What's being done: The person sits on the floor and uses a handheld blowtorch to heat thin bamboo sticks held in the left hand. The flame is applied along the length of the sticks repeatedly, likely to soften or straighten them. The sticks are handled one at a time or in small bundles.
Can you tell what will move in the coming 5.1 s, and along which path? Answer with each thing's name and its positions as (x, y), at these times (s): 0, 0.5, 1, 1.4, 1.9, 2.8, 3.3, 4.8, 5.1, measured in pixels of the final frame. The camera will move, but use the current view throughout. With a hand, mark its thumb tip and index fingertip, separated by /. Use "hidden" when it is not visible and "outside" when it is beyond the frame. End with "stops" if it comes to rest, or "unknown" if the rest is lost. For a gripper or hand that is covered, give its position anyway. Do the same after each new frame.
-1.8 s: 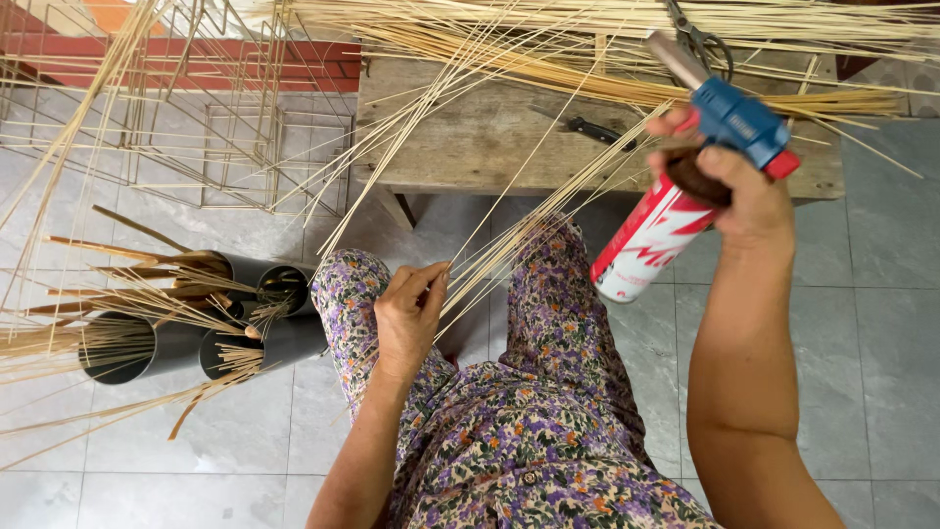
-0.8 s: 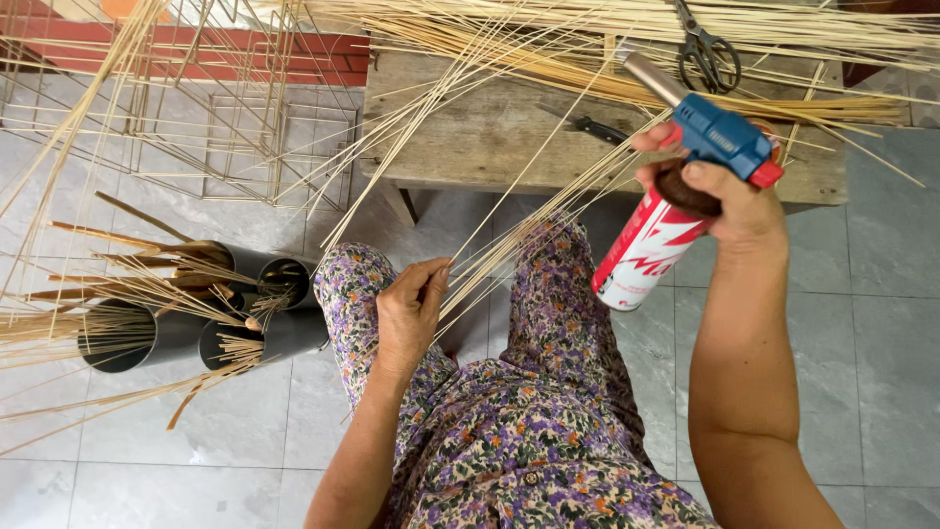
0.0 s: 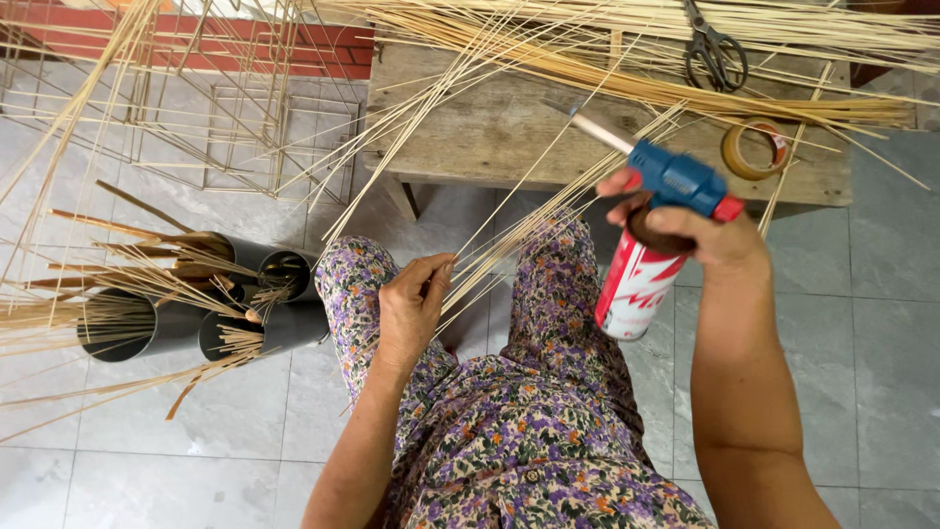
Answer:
blue blowtorch on red and white gas can: (656, 235) (580, 298) (614, 272) (606, 275) (567, 252) (586, 243) (586, 281) (578, 283) (615, 231)
thin bamboo stick: (523, 178) (507, 167) (376, 126) (73, 225) (451, 256) (465, 238) (449, 229) stops
left hand: (449, 266)/(450, 254) (447, 250)/(448, 240) (370, 237)/(371, 229) (193, 216)/(177, 206) (494, 230)/(490, 224) (451, 264)/(454, 249) (433, 256)/(434, 238) (431, 260)/(427, 240) (429, 261)/(427, 243)
right hand: (656, 222)/(631, 175) (564, 303)/(538, 268) (617, 260)/(587, 221) (609, 255)/(584, 210) (570, 225)/(543, 180) (587, 226)/(560, 174) (583, 278)/(551, 231) (573, 284)/(539, 237) (621, 214)/(599, 166)

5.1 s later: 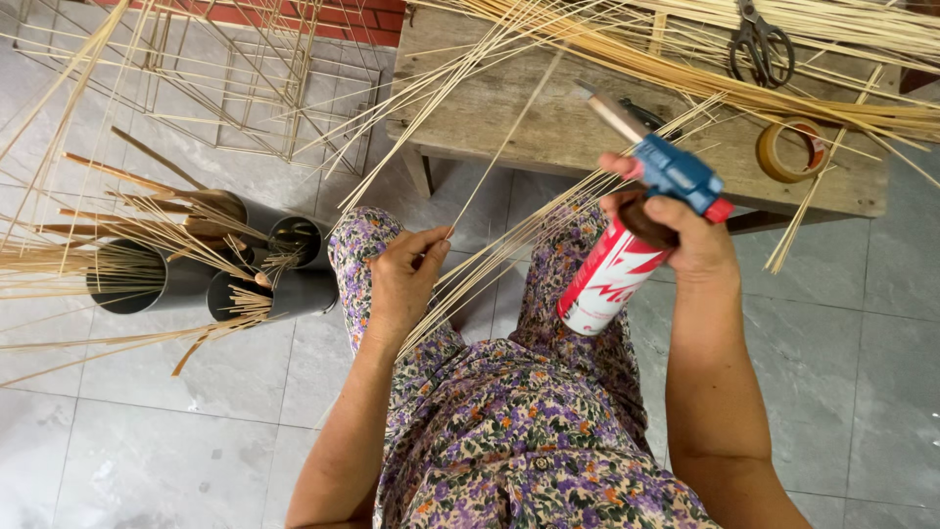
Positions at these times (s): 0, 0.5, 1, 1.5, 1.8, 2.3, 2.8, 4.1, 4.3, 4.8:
blue blowtorch on red and white gas can: (643, 228) (631, 246) (646, 242) (642, 258) (645, 261) (645, 262) stops
thin bamboo stick: (463, 212) (446, 71) hidden hidden hidden hidden hidden hidden hidden hidden
thin bamboo stick: hidden hidden hidden (539, 201) (544, 171) (524, 178) (512, 179) (508, 150) (515, 162) (408, 160)
left hand: (446, 243)/(446, 224) (445, 84)/(445, 75) (483, 166)/(475, 172) (485, 235)/(483, 230) (477, 221)/(474, 216) (459, 223)/(458, 216) (431, 242)/(432, 234) (438, 240)/(439, 227) (451, 245)/(456, 226) (420, 232)/(427, 222)
right hand: (653, 210)/(633, 158) (647, 226)/(626, 179) (663, 219)/(635, 183) (656, 237)/(631, 196) (663, 241)/(636, 199) (662, 243)/(636, 200) (662, 242)/(638, 201) (650, 247)/(624, 198) (651, 247)/(627, 197) (648, 251)/(620, 206)

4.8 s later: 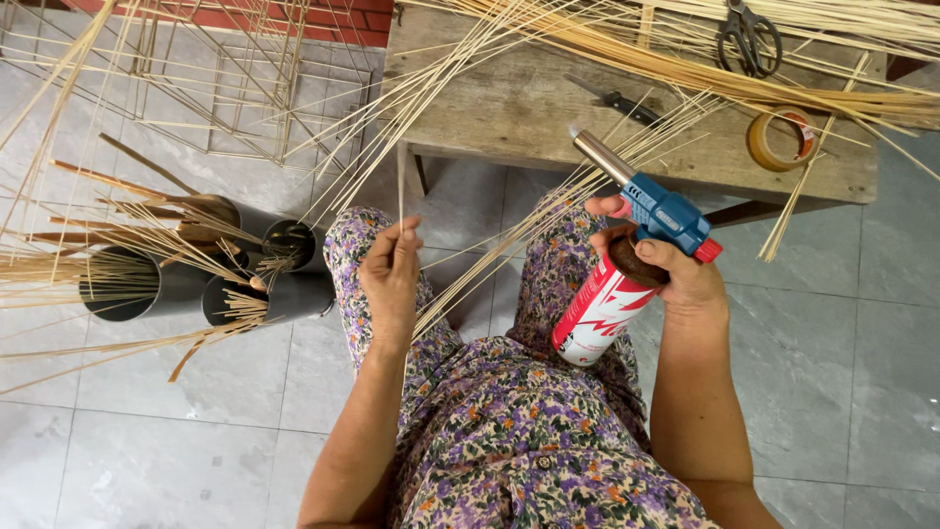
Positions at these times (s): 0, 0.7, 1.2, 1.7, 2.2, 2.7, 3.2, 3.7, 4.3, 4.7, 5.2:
blue blowtorch on red and white gas can: (634, 264) (600, 273) (663, 215) (722, 156) (752, 126) (755, 121) (733, 146) (677, 220) (719, 173) (645, 253) (625, 263)
thin bamboo stick: (401, 162) (511, 143) (519, 145) (552, 143) (562, 146) (561, 153) (558, 154) (548, 148) (548, 149) (531, 144) (526, 147)
left hand: (415, 233)/(422, 223) (457, 234)/(459, 222) (456, 248)/(459, 236) (462, 263)/(464, 249) (459, 270)/(464, 257) (460, 273)/(463, 258) (460, 272)/(463, 257) (455, 264)/(458, 250) (455, 266)/(458, 252) (449, 256)/(452, 242) (448, 252)/(449, 238)
right hand: (643, 250)/(615, 204) (592, 274)/(564, 219) (669, 199)/(650, 138) (739, 134)/(729, 82) (778, 91)/(763, 48) (780, 81)/(781, 29) (750, 115)/(737, 66) (676, 213)/(655, 149) (727, 156)/(711, 105) (635, 252)/(609, 201) (615, 268)/(586, 215)

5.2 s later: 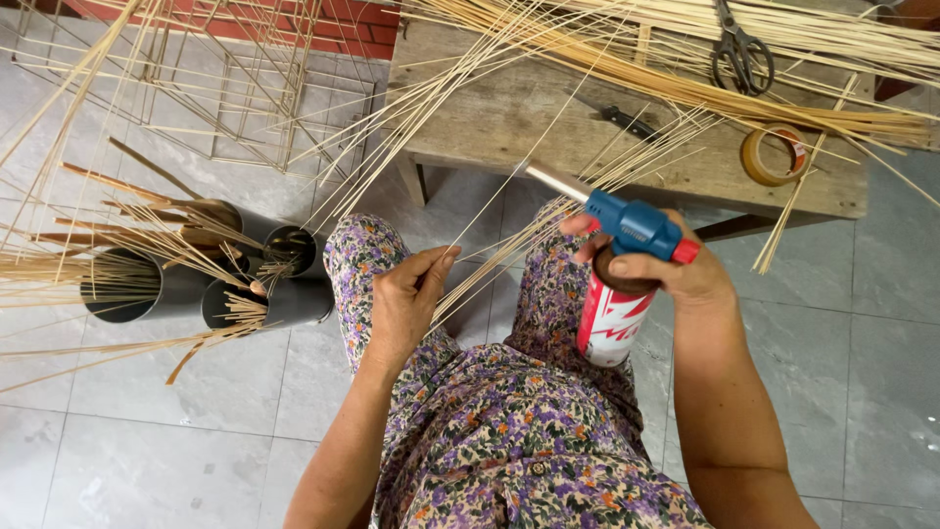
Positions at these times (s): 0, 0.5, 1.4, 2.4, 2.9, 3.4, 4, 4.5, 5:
blue blowtorch on red and white gas can: (624, 270) (638, 261) (692, 176) (582, 249) (587, 245) (612, 237) (636, 232) (608, 262) (681, 203)
thin bamboo stick: (529, 156) (513, 154) (528, 153) (378, 152) (402, 229) (465, 243) (478, 208) (475, 202) (487, 202)
left hand: (451, 258)/(452, 244) (450, 257)/(455, 247) (451, 265)/(460, 258) (440, 162)/(446, 144) (504, 197)/(513, 180) (540, 244)/(551, 226) (465, 223)/(466, 214) (455, 225)/(459, 214) (454, 240)/(457, 228)
right hand: (615, 275)/(586, 223) (631, 261)/(606, 208) (705, 152)/(688, 116) (602, 220)/(562, 178) (597, 221)/(578, 179) (628, 209)/(616, 158) (650, 210)/(630, 162) (604, 252)/(586, 195) (698, 179)/(682, 134)

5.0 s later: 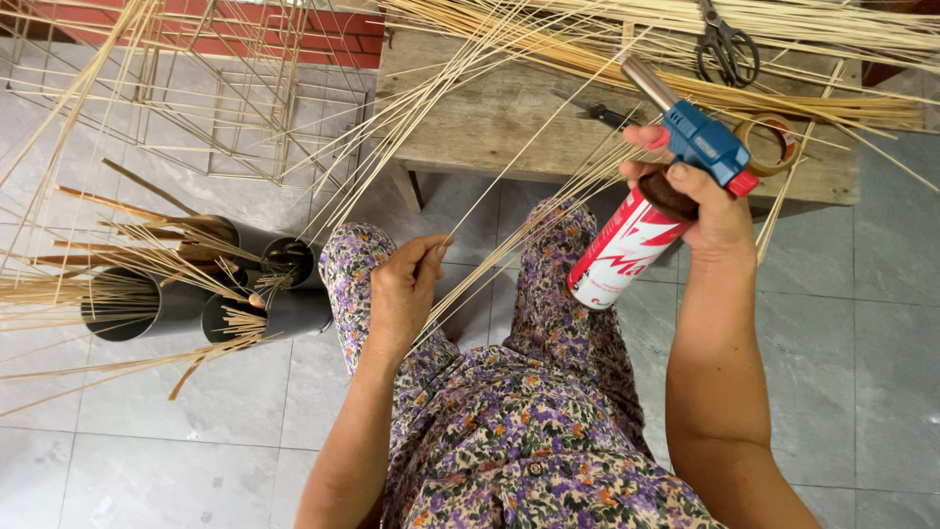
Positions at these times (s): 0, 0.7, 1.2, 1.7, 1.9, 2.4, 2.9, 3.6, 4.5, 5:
blue blowtorch on red and white gas can: (662, 200) (656, 210) (633, 238) (653, 212) (633, 243) (660, 219) (595, 233) (629, 242) (642, 249) (638, 251)
thin bamboo stick: (473, 209) (470, 209) (467, 210) (470, 222) (467, 218) (463, 220) (506, 232) (437, 85) hidden hidden
thin bamboo stick: hidden hidden hidden hidden hidden hidden hidden hidden (541, 213) (531, 192)
left hand: (442, 248)/(445, 235) (438, 251)/(440, 239) (438, 252)/(440, 238) (438, 257)/(439, 243) (437, 256)/(436, 242) (433, 258)/(433, 245) (477, 257)/(479, 244) (459, 98)/(440, 59) (493, 255)/(488, 251) (487, 246)/(483, 242)
right hand: (677, 175)/(660, 132) (670, 183)/(647, 145) (640, 217)/(611, 173) (667, 191)/(642, 154) (639, 225)/(611, 184) (676, 202)/(655, 163) (602, 213)/(585, 169) (643, 222)/(619, 185) (656, 226)/(635, 193) (653, 228)/(632, 199)

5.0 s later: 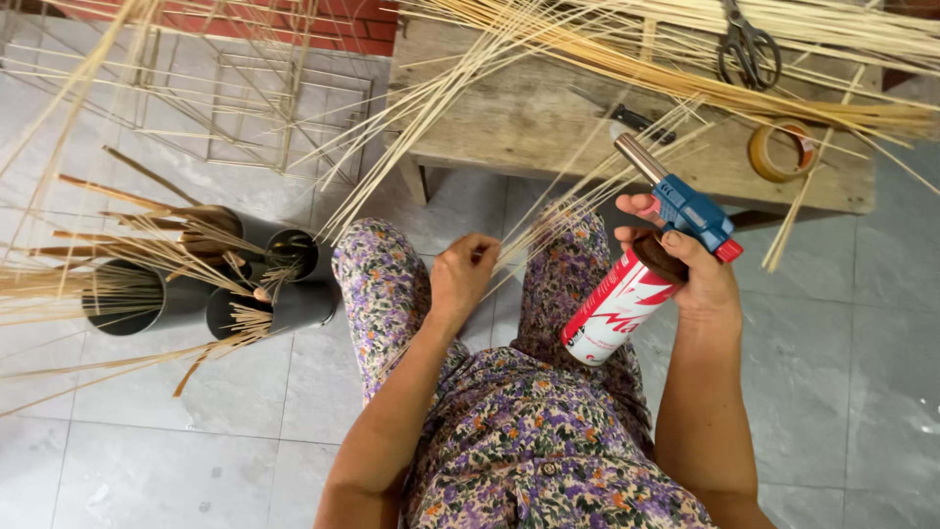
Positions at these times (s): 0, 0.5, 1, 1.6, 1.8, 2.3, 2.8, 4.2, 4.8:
blue blowtorch on red and white gas can: (654, 263) (627, 272) (616, 285) (692, 209) (713, 188) (657, 256) (624, 276) (674, 217) (602, 259)
thin bamboo stick: (543, 194) (504, 180) (511, 171) (534, 185) (536, 187) (526, 185) (510, 177) (432, 190) (389, 208)
left hand: (495, 248)/(492, 244) (462, 244)/(460, 237) (456, 249)/(454, 239) (456, 271)/(454, 259) (455, 277)/(455, 265) (453, 271)/(453, 259) (454, 257)/(455, 245) (424, 249)/(428, 238) (473, 204)/(473, 202)
right hand: (671, 241)/(650, 209) (636, 256)/(612, 214) (608, 281)/(580, 231) (708, 192)/(692, 147) (730, 167)/(721, 120) (659, 250)/(631, 196) (623, 273)/(595, 224) (697, 192)/(677, 156) (621, 237)/(595, 187)

